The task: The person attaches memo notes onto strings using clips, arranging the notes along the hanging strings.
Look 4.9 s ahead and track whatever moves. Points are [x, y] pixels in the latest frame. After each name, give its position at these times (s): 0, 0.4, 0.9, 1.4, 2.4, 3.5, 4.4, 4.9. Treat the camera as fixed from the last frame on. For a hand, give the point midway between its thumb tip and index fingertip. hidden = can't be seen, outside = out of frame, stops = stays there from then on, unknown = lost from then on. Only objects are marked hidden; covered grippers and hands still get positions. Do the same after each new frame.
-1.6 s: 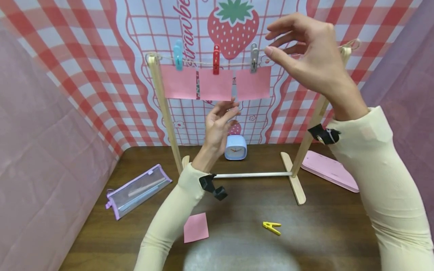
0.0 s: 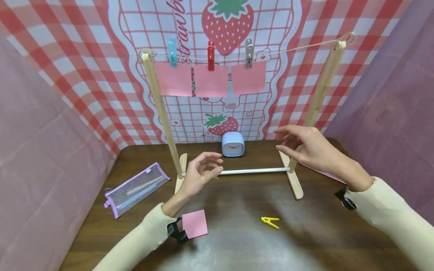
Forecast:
yellow clothespin: [270, 221] [270, 221] [270, 221] [270, 221] [270, 221] [267, 220] [266, 217] [266, 214]
pink memo note: [195, 224] [195, 224] [195, 224] [195, 224] [195, 224] [195, 226] [198, 226] [204, 218]
left hand: [221, 162] [217, 176] [209, 187] [206, 203] [201, 217] [200, 224] [203, 221] [203, 212]
right hand: [275, 143] [277, 162] [274, 182] [271, 203] [269, 218] [272, 221] [271, 218] [270, 216]

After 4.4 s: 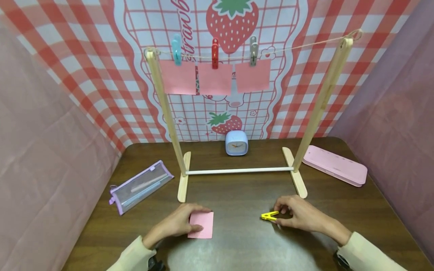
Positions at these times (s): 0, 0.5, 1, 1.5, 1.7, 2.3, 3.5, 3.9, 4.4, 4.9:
yellow clothespin: [269, 216] [269, 213] [269, 207] [273, 196] [274, 191] [274, 166] [294, 83] [303, 58] [309, 37] [302, 36]
pink memo note: [201, 224] [207, 216] [213, 210] [219, 204] [223, 202] [238, 191] [263, 144] [271, 121] [282, 103] [288, 89]
left hand: [206, 219] [206, 211] [212, 207] [218, 205] [221, 203] [231, 195] [254, 151] [263, 130] [273, 114] [280, 100]
right hand: [274, 217] [273, 215] [273, 209] [276, 197] [276, 191] [279, 168] [297, 86] [307, 54] [311, 27] [301, 24]

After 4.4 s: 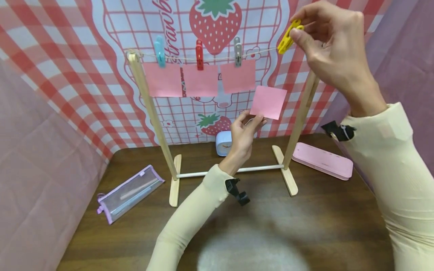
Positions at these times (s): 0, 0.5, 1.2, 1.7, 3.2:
yellow clothespin: [290, 37] [284, 36] [279, 48] stops
pink memo note: [269, 102] [273, 88] [276, 79] [276, 78] [276, 74]
left hand: [260, 113] [266, 100] [270, 93] [268, 93] [261, 110]
right hand: [292, 27] [282, 24] [275, 39] [276, 39] [293, 59]

